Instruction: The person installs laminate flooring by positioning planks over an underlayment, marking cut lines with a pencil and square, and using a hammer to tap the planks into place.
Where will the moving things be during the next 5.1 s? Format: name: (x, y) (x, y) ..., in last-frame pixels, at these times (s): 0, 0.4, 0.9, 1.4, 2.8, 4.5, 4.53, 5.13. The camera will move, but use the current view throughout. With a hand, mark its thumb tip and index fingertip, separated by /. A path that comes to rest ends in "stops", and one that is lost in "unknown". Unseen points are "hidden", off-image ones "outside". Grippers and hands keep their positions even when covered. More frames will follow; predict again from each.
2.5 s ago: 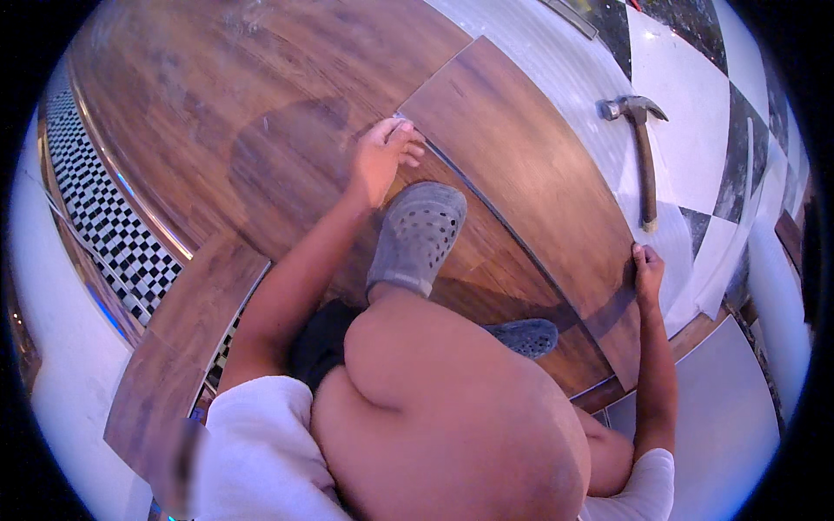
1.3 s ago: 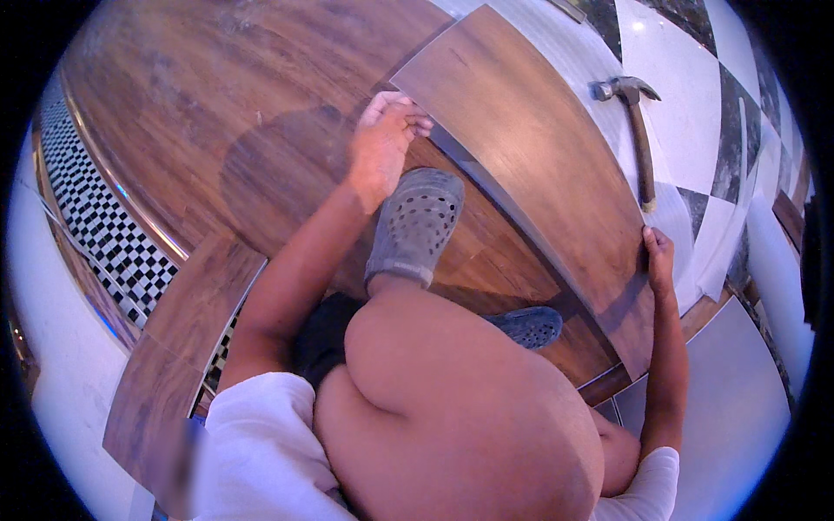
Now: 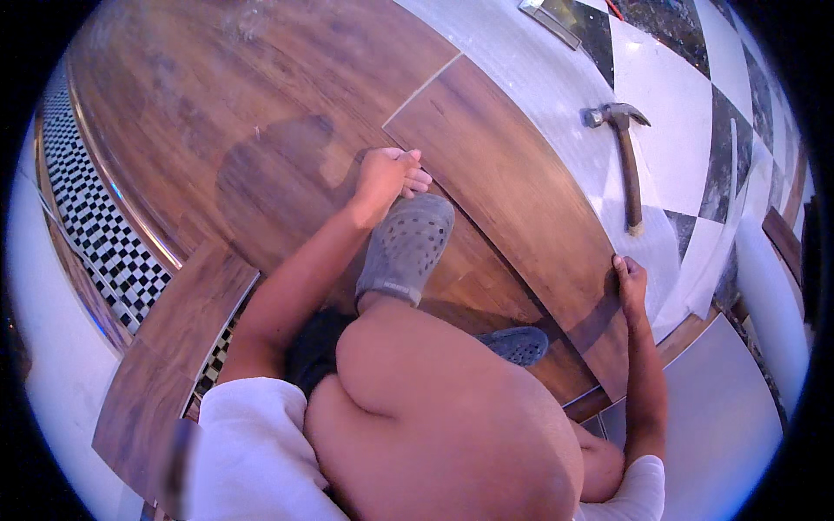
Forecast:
wood-look laminate plank: (532, 208) (532, 209) (525, 211) (525, 212) (521, 210) (542, 228) (543, 230) (551, 235)
left hand: (417, 152)/(419, 168) (415, 153)/(417, 167) (414, 153)/(412, 167) (413, 154)/(413, 168) (411, 149)/(407, 166) (460, 141)/(447, 117) (483, 159)/(485, 133) (544, 185)/(574, 173)
right hand: (616, 255)/(619, 275) (616, 256)/(622, 278) (613, 257)/(620, 278) (615, 258)/(621, 279) (609, 250)/(616, 270) (592, 264)/(612, 259) stops

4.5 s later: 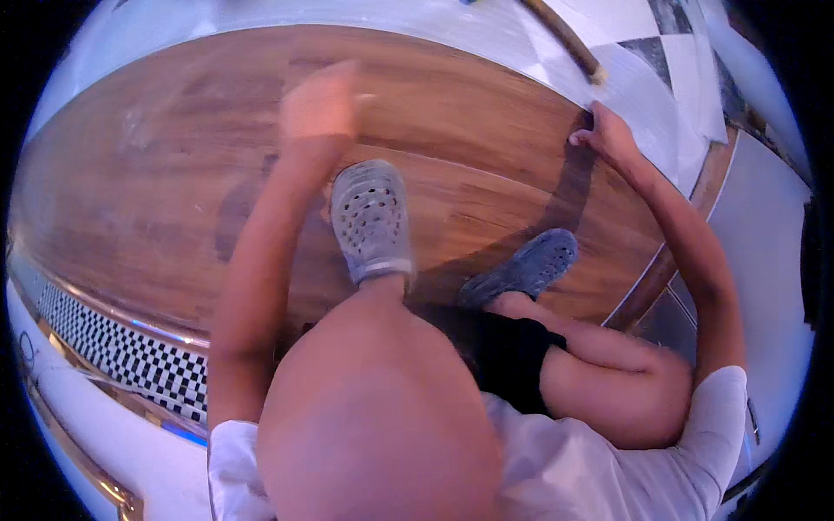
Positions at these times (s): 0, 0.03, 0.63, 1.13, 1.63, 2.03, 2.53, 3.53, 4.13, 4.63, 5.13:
wood-look laminate plank: (506, 128) (508, 129) (513, 130) (502, 139) (507, 129) (510, 129) (509, 138) (518, 138) (555, 164) (561, 157) (554, 151)
claw hammer: (554, 26) (554, 26) (554, 26) (554, 26) outside outside outside (648, 118) (578, 260) (601, 265) (590, 264)
left hand: (359, 100)/(334, 88) (389, 102)/(375, 78) (473, 86)/(494, 57) (494, 75)/(493, 65) (497, 79)/(495, 68) (496, 82)/(496, 68) (492, 82)/(489, 74) (426, 87)/(454, 50) (545, 141)/(561, 104) (579, 170)/(606, 119) (576, 161)/(609, 117)
right hand: (576, 137)/(595, 121) (576, 137)/(595, 121) (576, 139)/(593, 120) (573, 45)/(590, 34) outside (471, 1)/outside (518, 3)/outside (658, 141)/(659, 129) (572, 270)/(581, 263) (619, 231)/(616, 236) (587, 262)/(595, 262)

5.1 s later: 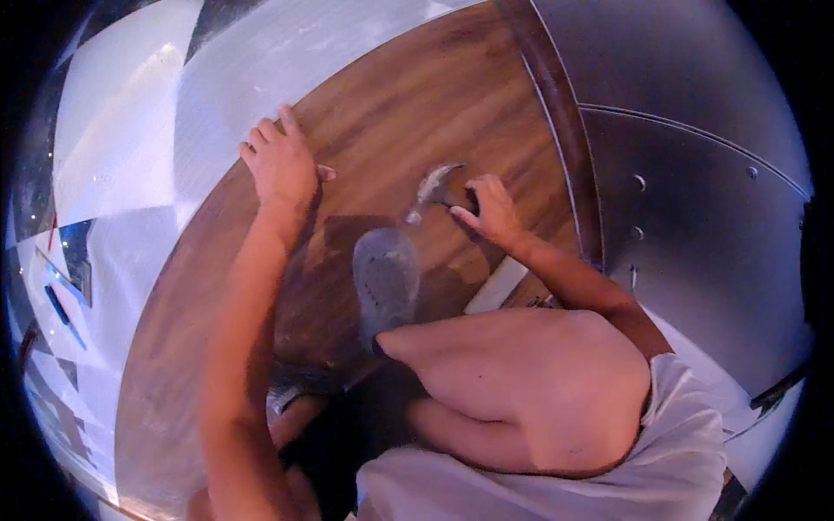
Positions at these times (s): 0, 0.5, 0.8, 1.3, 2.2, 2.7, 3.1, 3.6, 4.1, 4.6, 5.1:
wood-look laminate plank: (300, 182) (305, 186) (308, 180) (305, 195) (274, 200) (285, 189) stops
left hand: (320, 164)/(280, 104) (323, 163)/(279, 107) (320, 146)/(279, 110) (306, 162)/(282, 121) (157, 310)/(141, 304) (167, 304)/(145, 298) (169, 315)/(139, 316) (161, 329)/(137, 332) unknown
right hand: (458, 201)/(470, 187) (414, 61)/(421, 39) (398, 55)/(406, 33) (407, 60)/(405, 37) (277, 138)/(264, 121) (295, 150)/(270, 122) (293, 162)/(274, 125) (321, 122)/(335, 77) (413, 92)/(446, 62) (478, 157)/(501, 137) (425, 91)/(427, 72)

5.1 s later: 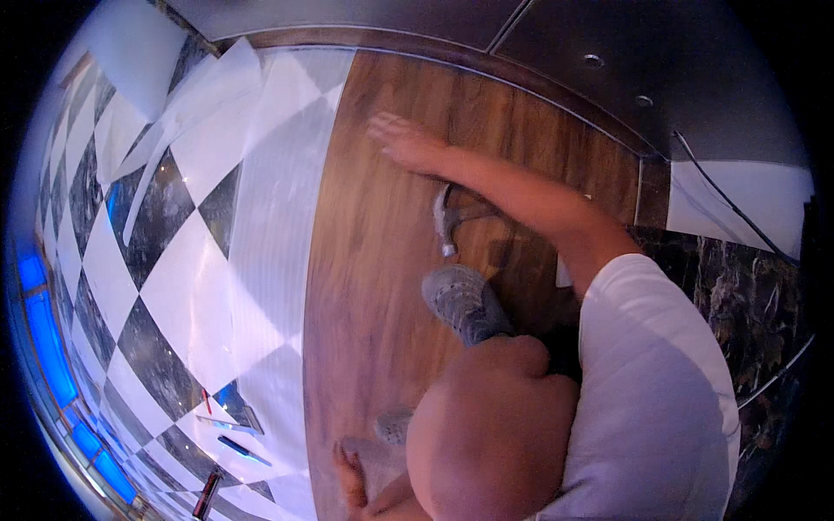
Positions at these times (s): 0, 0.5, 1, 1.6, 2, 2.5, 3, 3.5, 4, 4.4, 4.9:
white tapping block: (563, 271) (563, 271) (563, 271) (584, 224) (466, 209) (440, 227) (388, 315) (326, 419) (283, 405) (292, 350) (347, 327)
blue utility knife: (241, 449) (241, 449) (241, 449) (241, 449) (241, 449) (241, 449) (241, 449) (241, 449) (241, 449) (222, 426) (243, 419)
left hand: (356, 451)/(339, 443) (330, 269)/(309, 255) (344, 260)/(314, 250) (313, 306)/(298, 283) (316, 452)/(304, 443) (420, 440)/(412, 438) (335, 444)/(325, 444) (358, 453)/(351, 451) (253, 440)/(241, 447) (231, 423)/(226, 422) (248, 412)/(243, 406)
right hand: (386, 150)/(376, 135) (346, 133)/(334, 126) (400, 139)/(388, 125) (558, 228)/(591, 217) (496, 227)/(490, 178) (499, 247)/(481, 213) (408, 282)/(383, 249) (332, 347)/(301, 318) (318, 355)/(306, 320) (341, 304)/(344, 274) (381, 294)/(391, 275)

